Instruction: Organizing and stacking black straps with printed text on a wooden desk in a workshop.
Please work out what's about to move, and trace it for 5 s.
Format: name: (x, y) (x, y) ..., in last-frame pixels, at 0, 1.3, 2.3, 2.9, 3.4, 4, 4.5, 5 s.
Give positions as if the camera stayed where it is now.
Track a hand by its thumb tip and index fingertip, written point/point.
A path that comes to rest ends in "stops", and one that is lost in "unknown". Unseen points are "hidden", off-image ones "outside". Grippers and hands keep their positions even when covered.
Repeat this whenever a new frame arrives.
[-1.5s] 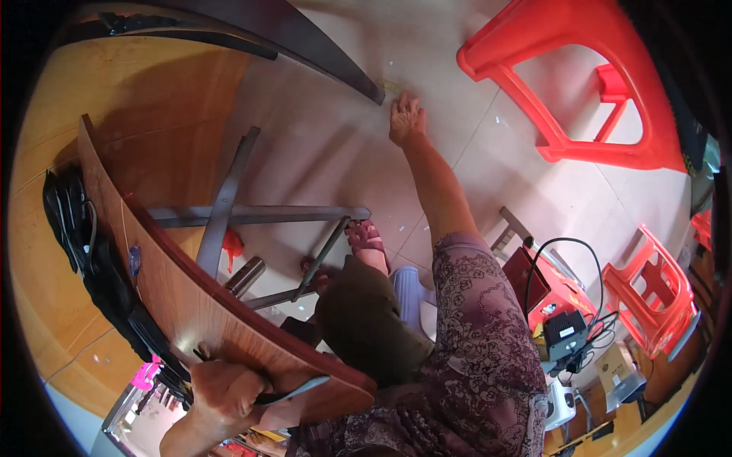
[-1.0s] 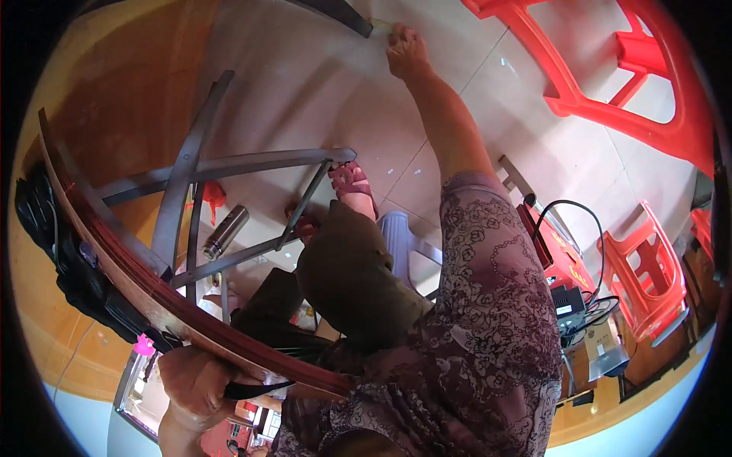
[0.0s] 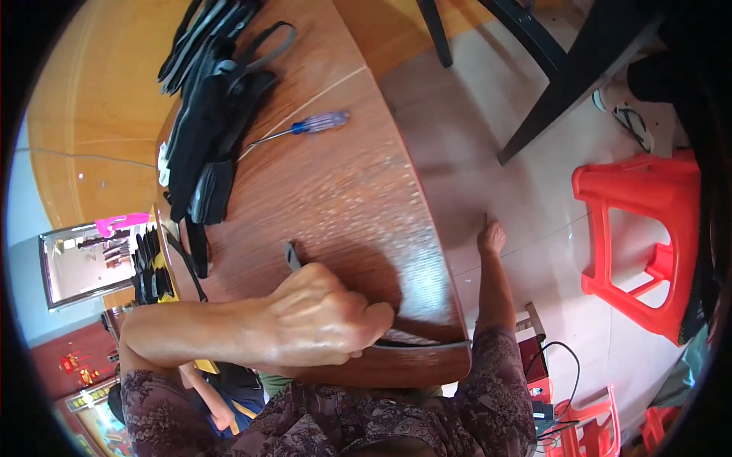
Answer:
flat bamboo stick: (486, 223) (299, 213) (248, 245) stops
black strap with printed logo: (406, 345) (249, 417) (244, 374) (235, 343) (235, 327) stops
left hand: (352, 334)/(353, 324) (249, 433)/(248, 419) (230, 378)/(235, 375) (213, 340)/(219, 341) (214, 322)/(219, 325) stops
right hand: (485, 230)/(489, 223) (315, 234)/(320, 211) (261, 372)/(272, 373) (264, 348)/(270, 344) (261, 331)/(268, 332) stops

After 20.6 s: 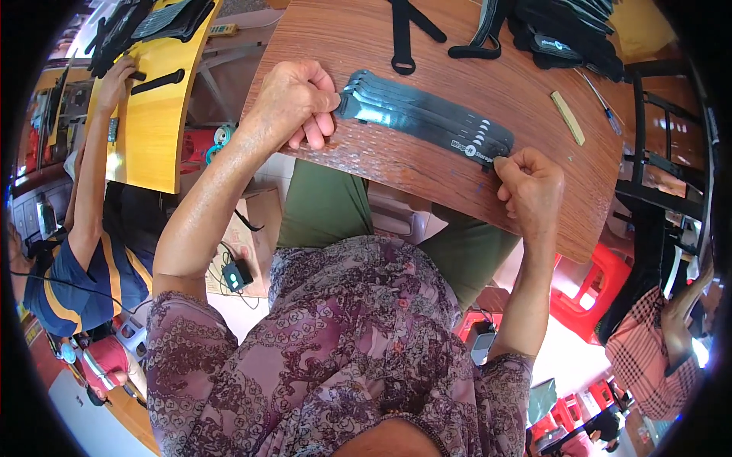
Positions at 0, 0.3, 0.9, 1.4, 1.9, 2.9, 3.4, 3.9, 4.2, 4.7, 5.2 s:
black strap with printed logo: (419, 128) (413, 126) (396, 124) (353, 121) (338, 114) (401, 126) (418, 130) (437, 133) (435, 137) (445, 149) (445, 149)
left hand: (335, 98)/(330, 100) (332, 84)/(332, 93) (335, 84)/(343, 73) (334, 105)/(345, 78) (336, 114)/(353, 84) (340, 90)/(342, 77) (339, 88)/(337, 79) (332, 86)/(334, 77) (336, 86)/(335, 78) (322, 86)/(329, 70) (345, 118)/(352, 83)

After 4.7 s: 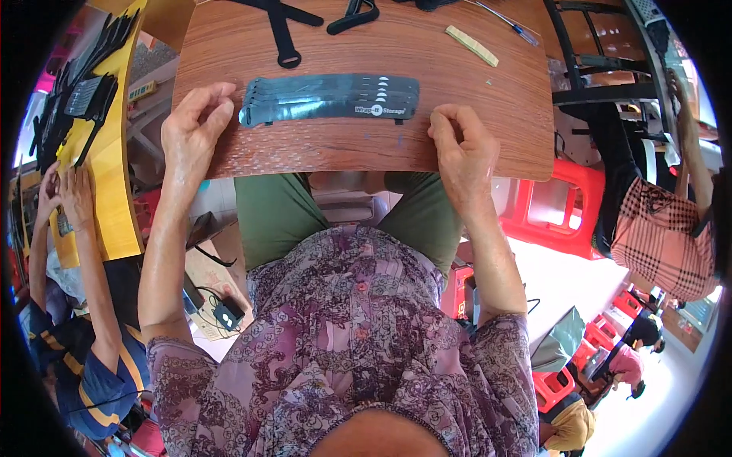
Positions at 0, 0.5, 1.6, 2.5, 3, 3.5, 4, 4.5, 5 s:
left hand: (228, 107)/(230, 90) (256, 127)/(251, 93) (394, 113)/(399, 98) (392, 114)/(399, 96) (390, 108)/(393, 96) (390, 109)/(392, 94) (386, 112)/(396, 85) (362, 99)/(374, 85) (403, 91)/(395, 76)
right hand: (435, 117)/(435, 117) (399, 113)/(400, 99) (434, 110)/(437, 107) (418, 105)/(432, 107) (419, 106)/(433, 108) (420, 105)/(435, 106) (418, 105)/(433, 107) (423, 110)/(432, 110) (410, 117)/(422, 116)

